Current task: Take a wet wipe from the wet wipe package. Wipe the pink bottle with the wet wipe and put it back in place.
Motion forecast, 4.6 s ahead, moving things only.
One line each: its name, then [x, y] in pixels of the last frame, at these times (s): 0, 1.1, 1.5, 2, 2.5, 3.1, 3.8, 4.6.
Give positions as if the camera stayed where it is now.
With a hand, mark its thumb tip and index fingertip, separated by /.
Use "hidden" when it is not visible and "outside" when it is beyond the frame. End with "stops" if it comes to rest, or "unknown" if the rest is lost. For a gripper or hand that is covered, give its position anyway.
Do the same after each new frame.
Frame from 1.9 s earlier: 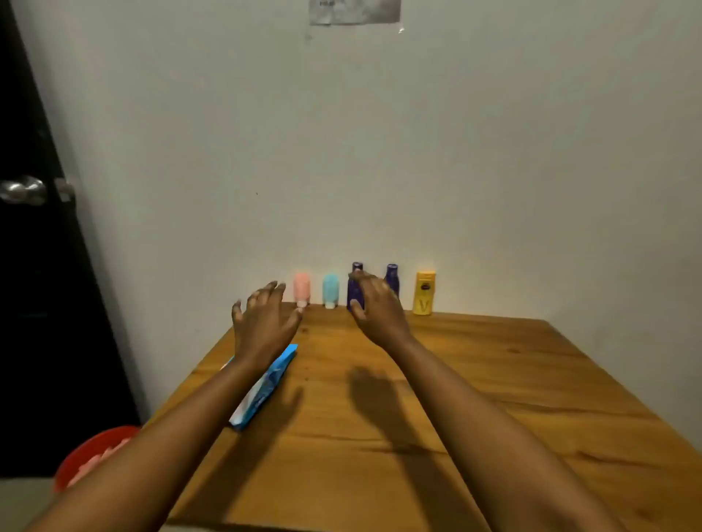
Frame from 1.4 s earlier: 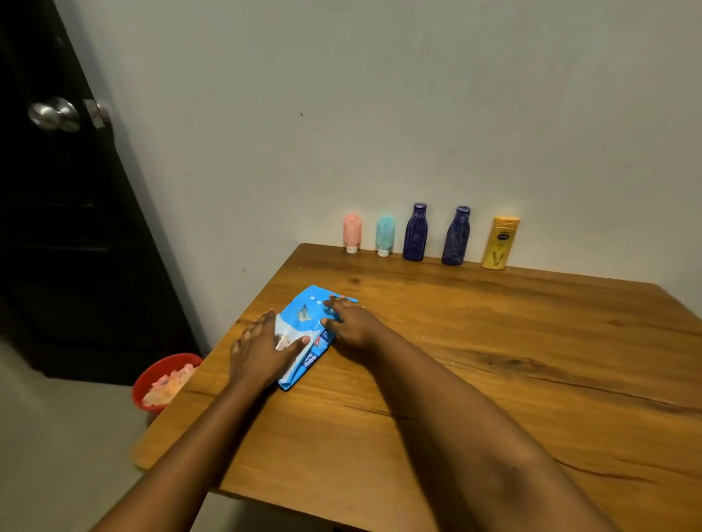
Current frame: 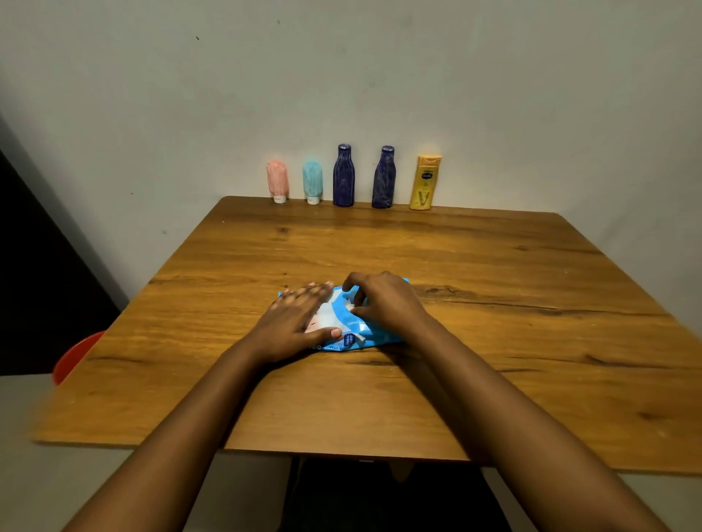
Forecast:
blue wet wipe package: [343, 318] [246, 292] [211, 295] [194, 305] stops
white wet wipe: hidden [369, 287] [348, 313] [361, 257] [352, 238] [394, 271] [386, 295] [359, 311]
pink bottle with white cap: [278, 180] [278, 180] [278, 180] [278, 180] [276, 180] [353, 242] [361, 282] [362, 275]
left hand: [342, 330]/[332, 282] [253, 298]/[210, 283] [228, 280]/[171, 261] [292, 207]/[264, 205] [288, 194]/[267, 200] [345, 271]/[332, 256] [356, 296]/[340, 276] [355, 296]/[343, 283]
right hand: [350, 306]/[344, 287] [388, 248]/[383, 241] [360, 285]/[358, 276] [358, 246]/[365, 224] [351, 228]/[357, 211] [400, 258]/[400, 247] [382, 283]/[379, 269] [361, 302]/[355, 290]

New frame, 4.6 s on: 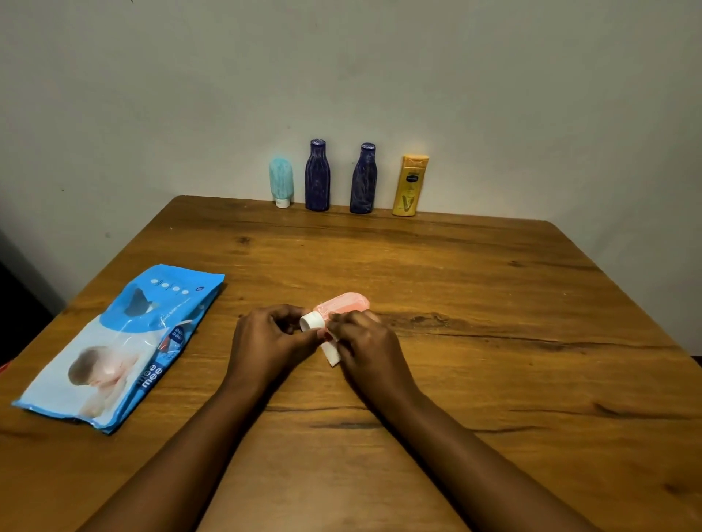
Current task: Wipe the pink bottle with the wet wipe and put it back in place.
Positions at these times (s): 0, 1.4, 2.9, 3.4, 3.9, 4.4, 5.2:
white wet wipe: [331, 351] [352, 344] hidden hidden hidden [373, 324] [376, 314]
pink bottle with white cap: [336, 308] [337, 313] [338, 317] [331, 323] [337, 320] [349, 318] [347, 317]
left hand: [327, 332]/[313, 314] [328, 337]/[317, 312] [328, 343]/[321, 313] [327, 345]/[322, 315] [329, 346]/[321, 312] [331, 344]/[326, 313] [332, 339]/[325, 310]
right hand: [335, 339]/[327, 324] [353, 335]/[345, 315] [362, 313]/[349, 298] [337, 324]/[327, 313] [348, 312]/[340, 301] [378, 301]/[369, 292] [379, 301]/[372, 290]

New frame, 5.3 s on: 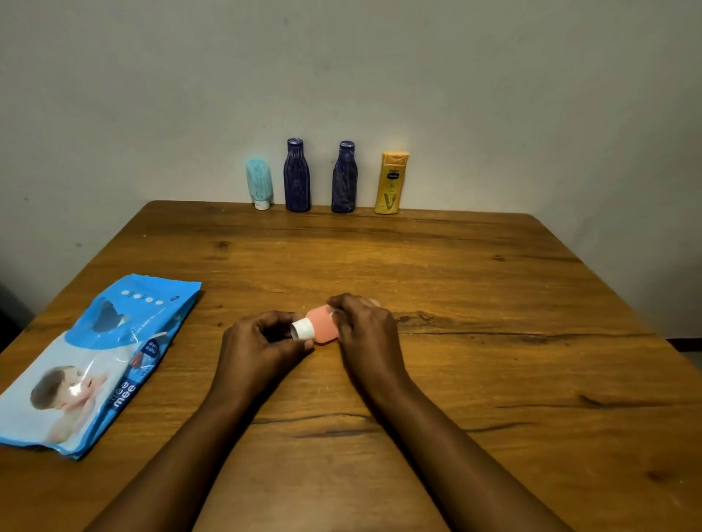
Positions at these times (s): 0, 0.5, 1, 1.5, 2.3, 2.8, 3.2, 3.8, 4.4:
white wet wipe: [333, 314] [336, 337] [338, 325] [338, 316] [372, 309] [369, 315] hidden hidden [366, 296]
pink bottle with white cap: [322, 324] [319, 322] [316, 318] [314, 315] [319, 304] [320, 304] [312, 303] [316, 302] [325, 314]
left hand: [314, 345]/[306, 316] [313, 339]/[305, 319] [304, 317]/[303, 326] [297, 306]/[295, 323] [301, 313]/[284, 290] [304, 321]/[294, 302] [300, 321]/[294, 313] [302, 324]/[297, 316] [306, 339]/[299, 312]
right hand: [337, 312]/[326, 299] [337, 316]/[325, 304] [330, 322]/[324, 300] [340, 301]/[328, 284] [371, 292]/[365, 284] [364, 302]/[360, 294] [319, 322]/[315, 309] [314, 325]/[310, 311] [359, 282]/[356, 275]

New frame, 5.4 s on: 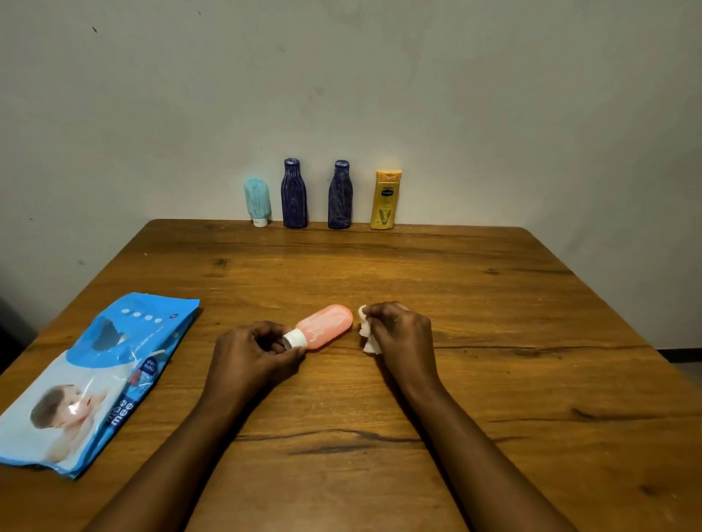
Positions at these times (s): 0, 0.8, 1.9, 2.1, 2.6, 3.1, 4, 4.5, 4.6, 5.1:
white wet wipe: [369, 332] [317, 355] [346, 329] hidden hidden hidden [328, 321] [335, 304] [332, 307] [318, 321]
pink bottle with white cap: [321, 328] [318, 322] [321, 330] [310, 336] [323, 332] [325, 330] [318, 334] [321, 334] [314, 337] [325, 332]
right hand: [374, 318]/[363, 310] [318, 345]/[311, 333] [352, 320]/[343, 311] [317, 339]/[307, 326] [347, 322]/[336, 308] [354, 313]/[344, 300] [340, 341]/[327, 317] [341, 320]/[334, 301] [323, 334]/[314, 310] [320, 353]/[311, 326]

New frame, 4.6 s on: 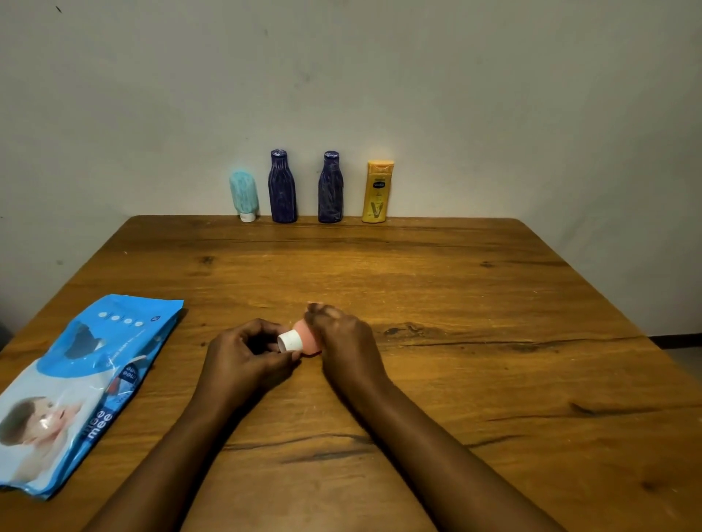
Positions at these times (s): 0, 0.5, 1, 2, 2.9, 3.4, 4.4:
white wet wipe: [324, 304] [309, 320] [367, 312] [344, 296] [368, 296] [358, 300] [341, 292]
pink bottle with white cap: [306, 337] [317, 331] [315, 330] [335, 324] [334, 312] [320, 314] [323, 313]
left hand: [299, 361]/[292, 334] [295, 356]/[291, 331] [270, 311]/[261, 289] [342, 330]/[328, 296] [325, 313]/[322, 297] [303, 297]/[309, 292] [329, 319]/[308, 284]
right hand: [315, 333]/[305, 308] [312, 353]/[302, 325] [372, 312]/[368, 291] [349, 324]/[339, 298] [370, 313]/[363, 299] [357, 311]/[352, 299] [343, 319]/[335, 305]

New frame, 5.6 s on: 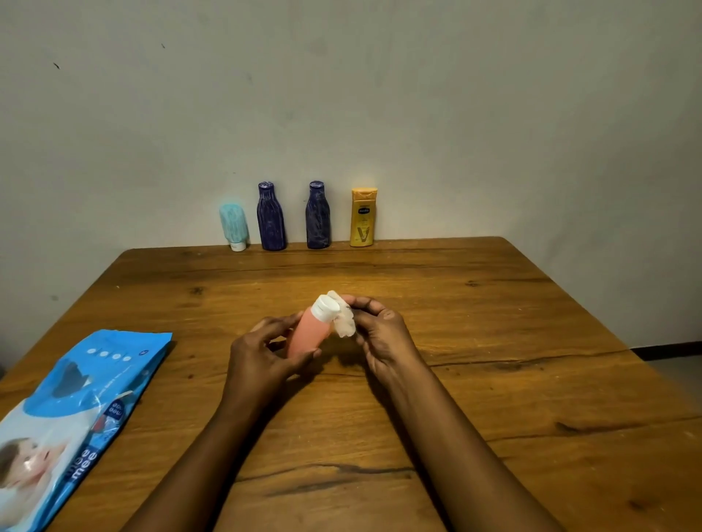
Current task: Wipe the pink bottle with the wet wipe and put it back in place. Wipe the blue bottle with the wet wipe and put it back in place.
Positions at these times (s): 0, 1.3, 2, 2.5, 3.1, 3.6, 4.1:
white wet wipe: [343, 316] [323, 330] [265, 310] [265, 309] [266, 307] [289, 292] [302, 290]
pink bottle with white cap: [311, 328] [261, 306] [188, 235] [190, 239] [184, 226] stops
light blue bottle with white cap: [234, 226] [234, 226] [234, 226] [234, 226] [234, 226] [234, 223] [251, 236]
left hand: [319, 361]/[301, 312] [263, 325]/[245, 285] [168, 221]/[197, 218] [167, 225]/[202, 223] [176, 209]/[169, 169] [254, 243]/[227, 249] [249, 266]/[233, 258]
right hand: [339, 314]/[337, 303] [327, 324]/[314, 310] [264, 306]/[255, 296] [265, 308]/[256, 297] [265, 302]/[257, 292] [288, 290]/[285, 277] [304, 286]/[303, 272]

